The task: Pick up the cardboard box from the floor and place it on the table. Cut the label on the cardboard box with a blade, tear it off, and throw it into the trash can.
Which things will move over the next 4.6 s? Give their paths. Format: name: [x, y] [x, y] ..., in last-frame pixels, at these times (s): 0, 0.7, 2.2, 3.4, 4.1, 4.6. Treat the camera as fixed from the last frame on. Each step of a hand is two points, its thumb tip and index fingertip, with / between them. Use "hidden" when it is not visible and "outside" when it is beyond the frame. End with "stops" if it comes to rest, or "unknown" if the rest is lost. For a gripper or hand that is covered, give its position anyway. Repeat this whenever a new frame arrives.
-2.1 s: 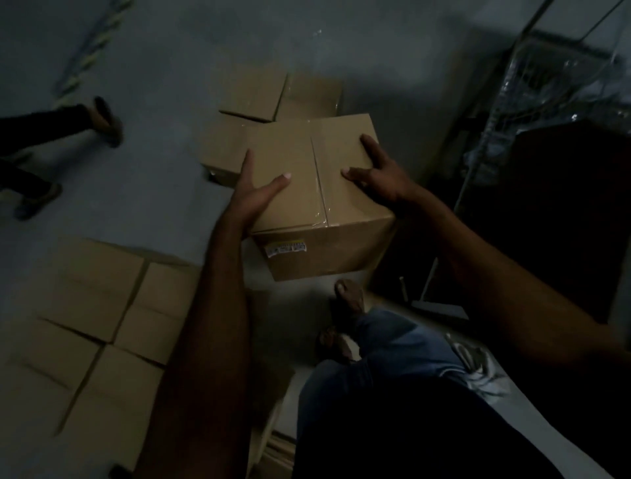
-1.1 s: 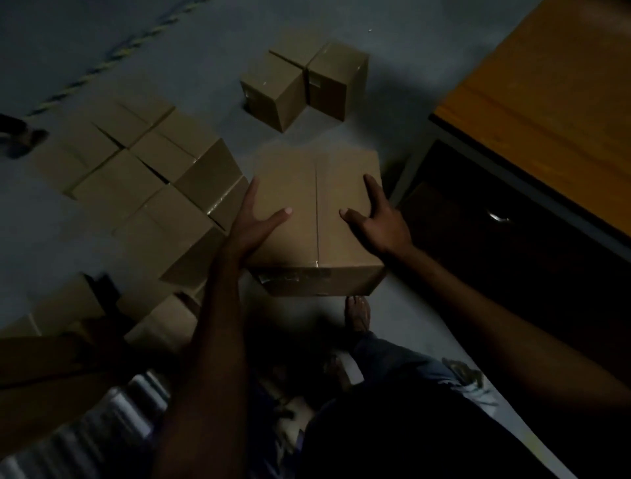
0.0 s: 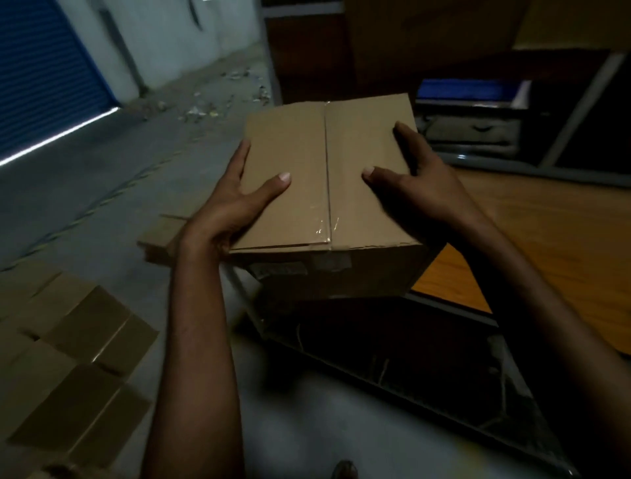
taped cardboard box: [330, 196] [545, 195] [532, 185] stops
small blue blade: hidden outside outside [549, 245] [541, 230] [515, 248]
white and yellow barcode label: [279, 269] [503, 218] [516, 215] stops
left hand: [295, 170]/[255, 135] [532, 142]/[482, 117] [527, 151]/[534, 135] [542, 169]/[573, 162] [539, 167]/[571, 160] [536, 165]/[570, 157]
right hand: [377, 166]/[413, 118] [610, 142]/[629, 120] [623, 338]/outside [557, 252]/[561, 244] [535, 240]/[552, 235] [508, 258]/[522, 253]

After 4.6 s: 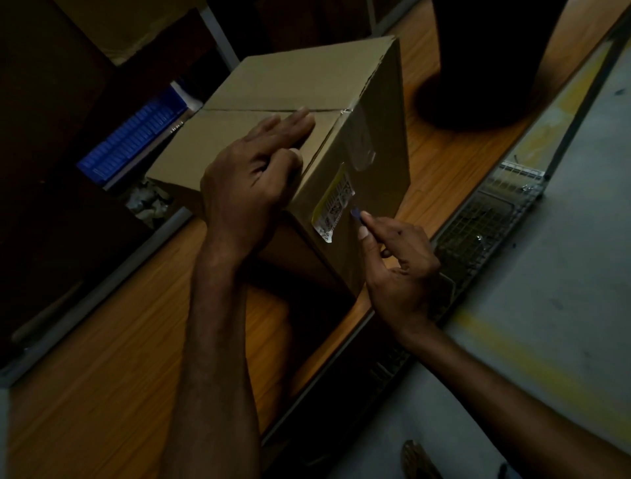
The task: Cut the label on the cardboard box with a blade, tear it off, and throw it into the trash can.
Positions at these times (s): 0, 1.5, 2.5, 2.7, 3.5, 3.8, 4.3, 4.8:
small blue blade: [357, 215] [340, 248] [338, 242] [337, 246] [330, 238] [354, 219] [350, 218] [343, 224]
white and yellow barcode label: [333, 203] [333, 203] [333, 203] [333, 203] [333, 203] [340, 191] [339, 201] [342, 193]
left hand: [286, 143]/[299, 106] [293, 129]/[315, 107] stops
right hand: [368, 231]/[370, 214] [343, 271]/[350, 252] [342, 266]/[351, 252] [345, 268]/[352, 255] [334, 257]/[345, 242] [359, 243]/[369, 228] [354, 238]/[362, 226] [347, 240]/[354, 227]

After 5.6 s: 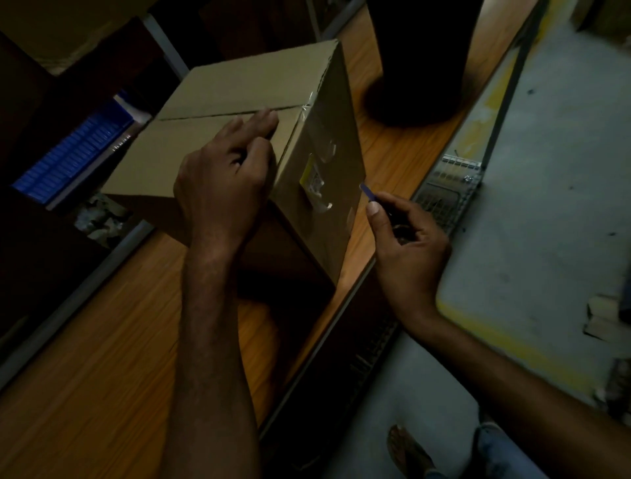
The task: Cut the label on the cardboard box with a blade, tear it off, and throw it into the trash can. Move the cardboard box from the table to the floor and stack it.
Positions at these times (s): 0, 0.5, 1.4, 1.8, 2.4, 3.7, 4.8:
small blue blade: [368, 194] [396, 162] stops
white and yellow barcode label: [313, 181] [313, 181] [312, 181] [323, 184] [422, 92] hidden hidden
left hand: [258, 132]/[270, 102] [254, 135]/[262, 105] [257, 132]/[265, 105] [256, 132]/[262, 104] [261, 133]/[269, 105] [269, 126]/[275, 105] [263, 129]/[266, 108]
right hand: [379, 205]/[383, 194] [401, 160]/[399, 156] [322, 211]/[327, 201] [338, 194]/[341, 192] [439, 96]/[441, 91] [383, 139]/[367, 113] [314, 221]/[316, 176]

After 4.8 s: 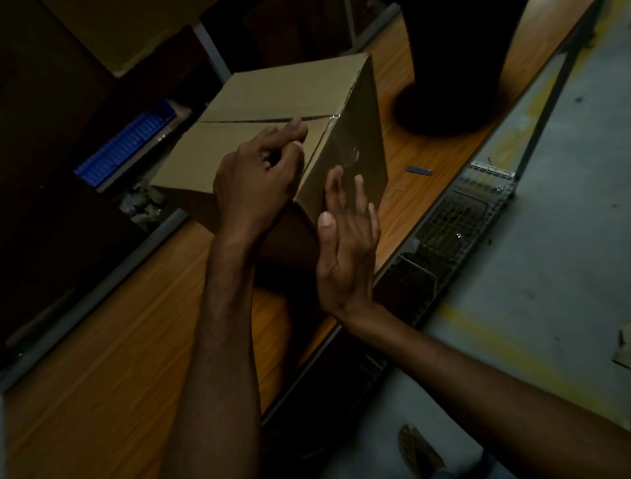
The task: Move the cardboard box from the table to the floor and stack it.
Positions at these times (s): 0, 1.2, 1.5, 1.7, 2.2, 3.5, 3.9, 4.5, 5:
taped cardboard box: [286, 163] [286, 163] [286, 163] [286, 163] [302, 168] [210, 199] outside hidden outside
left hand: [293, 137]/[297, 118] [293, 138]/[296, 119] [296, 138]/[299, 119] [305, 136]/[301, 119] [267, 133]/[232, 128] [69, 193]/[11, 202] unknown
right hand: [332, 223]/[337, 183] [335, 223]/[342, 188] [339, 263]/[325, 231] [376, 137]/[354, 139] [288, 89]/[268, 75] [161, 95]/[125, 81] outside unknown

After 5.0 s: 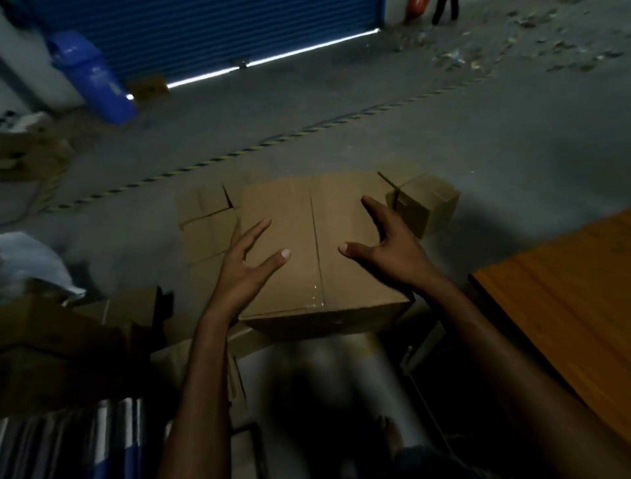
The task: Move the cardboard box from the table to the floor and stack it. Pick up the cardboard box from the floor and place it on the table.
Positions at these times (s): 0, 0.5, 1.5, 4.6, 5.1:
taped cardboard box: [317, 255] [302, 216] [210, 183] hidden [292, 287]
left hand: [287, 251]/[271, 216] [279, 203]/[266, 185] [192, 170]/[182, 159] unknown
right hand: [341, 243]/[364, 194] [311, 194]/[327, 170] [217, 165]/[228, 147] unknown

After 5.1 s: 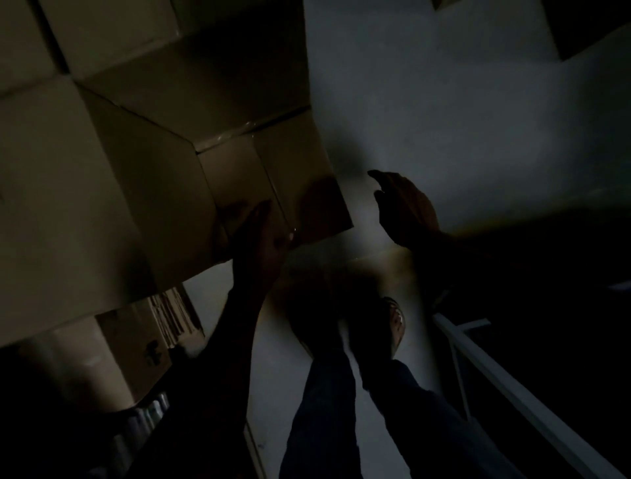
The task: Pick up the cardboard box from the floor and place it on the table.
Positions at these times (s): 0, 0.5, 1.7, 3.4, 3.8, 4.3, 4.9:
left hand: [291, 230]/[266, 201] [419, 142]/[414, 97] outside outside unknown
right hand: [379, 191]/[371, 168] [551, 181]/[572, 159] outside outside outside unknown

